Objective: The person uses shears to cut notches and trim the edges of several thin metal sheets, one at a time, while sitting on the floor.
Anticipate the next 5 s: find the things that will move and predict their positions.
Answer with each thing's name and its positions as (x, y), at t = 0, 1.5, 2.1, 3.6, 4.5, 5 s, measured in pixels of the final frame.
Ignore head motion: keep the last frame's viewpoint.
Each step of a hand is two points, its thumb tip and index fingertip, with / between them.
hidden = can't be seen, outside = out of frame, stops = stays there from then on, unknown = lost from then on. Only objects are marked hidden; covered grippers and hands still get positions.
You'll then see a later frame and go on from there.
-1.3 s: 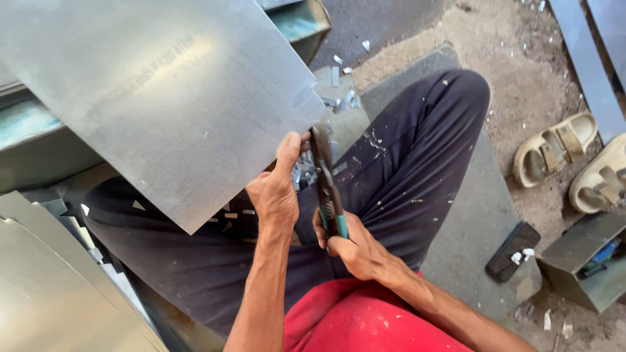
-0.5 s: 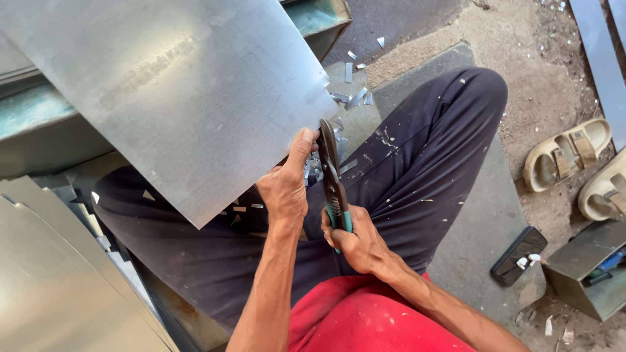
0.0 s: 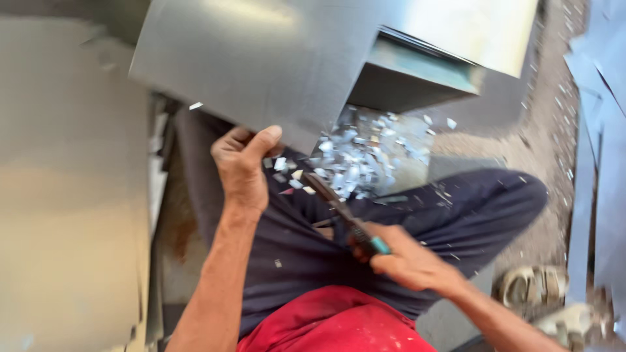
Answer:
metal shears with teal handles: (344, 213) (411, 216) (337, 192) (327, 183) (351, 256) (378, 255)
thin metal sheet: (264, 59) (316, 37) (385, 58) outside (157, 149) (157, 149)
stack of metal sheets: (460, 27) (460, 27) (460, 27) (460, 27) outside outside
left hand: (285, 131)/(284, 133) (340, 144)/(324, 129) (298, 146)/(294, 129) outside outside outside
right hand: (379, 265)/(356, 247) (415, 267)/(411, 264) (353, 242)/(340, 229) (337, 224)/(326, 219) (381, 271)/(385, 264) (576, 21)/outside

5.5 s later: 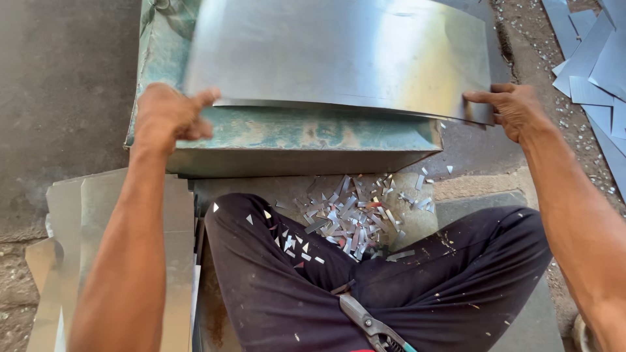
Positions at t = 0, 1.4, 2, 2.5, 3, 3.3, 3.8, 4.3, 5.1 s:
metal shears with teal handles: (375, 328) (375, 328) (375, 328) (375, 328) (357, 328) (419, 313) (301, 259) (323, 257) (356, 298)
thin metal sheet: hidden hidden hidden (337, 105) (325, 126) (321, 138) (289, 151) (277, 152) (318, 156)
stack of metal sheets: (337, 54) (337, 135) (349, 93) (397, 135) stops
left hand: (216, 91)/(207, 110) (285, 180)/(298, 183) (282, 120)/(269, 131) (275, 141)/(267, 140) (235, 194)/(236, 197) (253, 237)/(253, 227) (246, 247)/(231, 247) (222, 239)/(218, 237) (278, 220)/(290, 218)
right hand: (469, 97)/(486, 91) (505, 149)/(505, 142) (438, 107)/(437, 107) (431, 269)/(456, 274) outside/(407, 351) (411, 345)/(396, 326) (360, 286)/(347, 277) (380, 267)/(384, 267) outside/(368, 332)

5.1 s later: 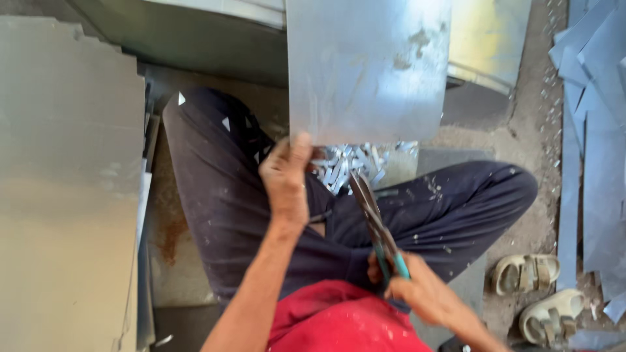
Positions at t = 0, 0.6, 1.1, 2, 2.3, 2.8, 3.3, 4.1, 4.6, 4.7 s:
metal shears with teal handles: (378, 229) (353, 194) (369, 196) (434, 221) (408, 245) (355, 204) (356, 207) (406, 238) (392, 231) (392, 238)
thin metal sheet: (370, 64) (366, 73) (382, 72) (386, 68) (324, 52) (322, 72) (321, 75) (402, 66) (417, 71) (416, 69)
left hand: (306, 136)/(316, 136) (300, 139)/(305, 135) (327, 50)/(304, 103) (437, 159)/(435, 157) (362, 145)/(358, 144) (323, 174)/(303, 130) (312, 176)/(313, 139) (432, 179)/(426, 170) (436, 182)/(431, 173) (426, 179)/(419, 166)
right hand: (391, 283)/(372, 261) (378, 244)/(367, 232) (387, 242)/(387, 239) (417, 275)/(407, 273) (411, 305)/(392, 285) (383, 261)/(354, 237) (382, 257)/(379, 253) (386, 276)/(369, 243) (368, 269)/(365, 261) (373, 276)/(371, 273)

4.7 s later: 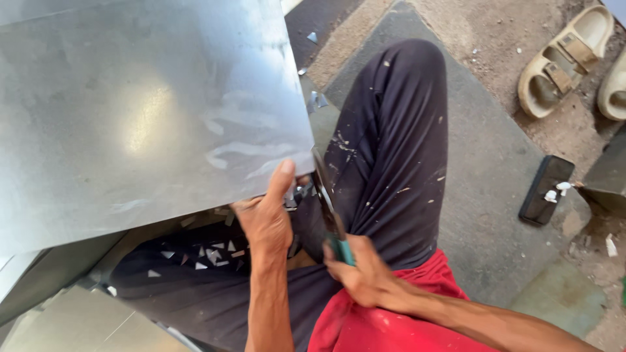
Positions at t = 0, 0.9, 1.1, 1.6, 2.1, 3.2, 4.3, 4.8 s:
metal shears with teal handles: (330, 213) (346, 191) (354, 182) (351, 200) (245, 234) (291, 220) (276, 206) (291, 185)
thin metal sheet: (147, 112) (60, 140) (56, 137) (38, 146) (33, 210) (82, 224) (110, 228) (66, 235)
left hand: (282, 166)/(268, 158) (281, 199)/(263, 189) (146, 199)/(164, 193) (196, 220)/(200, 191) (131, 285)/(133, 277) (184, 215)/(190, 201) (206, 218)/(216, 213) (158, 248)/(150, 238)
right hand: (335, 263)/(336, 259) (379, 238)/(372, 236) (385, 234)/(376, 230) (374, 245)/(368, 242) (288, 271)/(278, 259) (316, 277)/(293, 256) (296, 255)/(290, 251) (330, 222)/(324, 220)

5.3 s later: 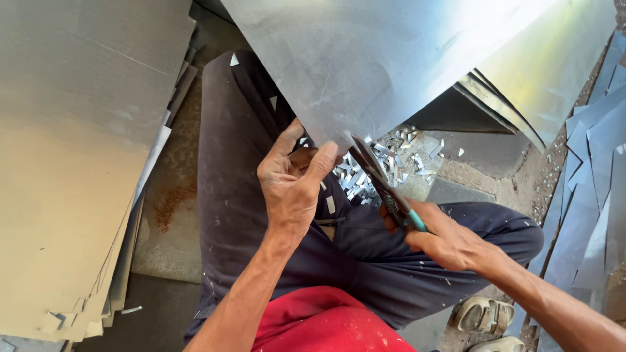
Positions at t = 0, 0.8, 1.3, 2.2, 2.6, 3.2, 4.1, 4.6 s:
metal shears with teal handles: (386, 191) (398, 194) (386, 198) (416, 242) (438, 254) (433, 243) (421, 252) (416, 258)
thin metal sheet: (367, 49) (369, 44) (388, 41) (443, 42) (523, 81) (534, 93) (569, 62) (555, 42)
left hand: (333, 147)/(318, 112) (350, 151)/(339, 117) (366, 149)/(350, 120) (381, 159)/(383, 150) (435, 180)/(436, 181) (467, 190)/(464, 189) (448, 175)/(444, 143) (367, 101)/(365, 100)
right hand: (415, 242)/(387, 219) (410, 251)/(395, 236) (392, 255)/(379, 236) (400, 297)/(389, 285) (417, 306)/(404, 281) (415, 289)/(405, 285) (410, 308)/(397, 297) (403, 302)/(393, 293)

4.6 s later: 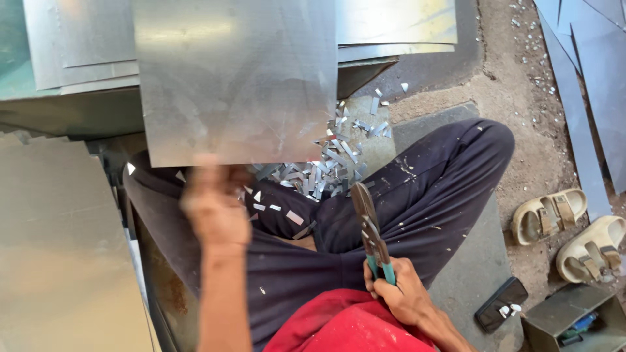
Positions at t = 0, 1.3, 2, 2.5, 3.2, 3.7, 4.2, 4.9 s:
metal shears with teal handles: (373, 237) (335, 227) (326, 220) (329, 212) (323, 219) (305, 235) (286, 234) (298, 235)
thin metal sheet: (237, 68) (228, 79) outside outside outside stops
thin metal sheet: hidden (244, 24) (244, 24) (244, 24) (238, 13) (280, 52) (290, 77) (283, 79)
left hand: (214, 159)/(221, 155) (192, 117)/(200, 159) outside (95, 289)/(46, 296) (148, 124)/(137, 130) (208, 208)/(208, 201) (206, 212)/(209, 208) (176, 152)/(200, 191)
right hand: (379, 282)/(369, 280) (350, 268)/(349, 266) (350, 257)/(348, 257) (353, 253)/(348, 252) (342, 258)/(340, 255) (342, 271)/(329, 261) (303, 292)/(291, 275) (321, 276)/(317, 268)

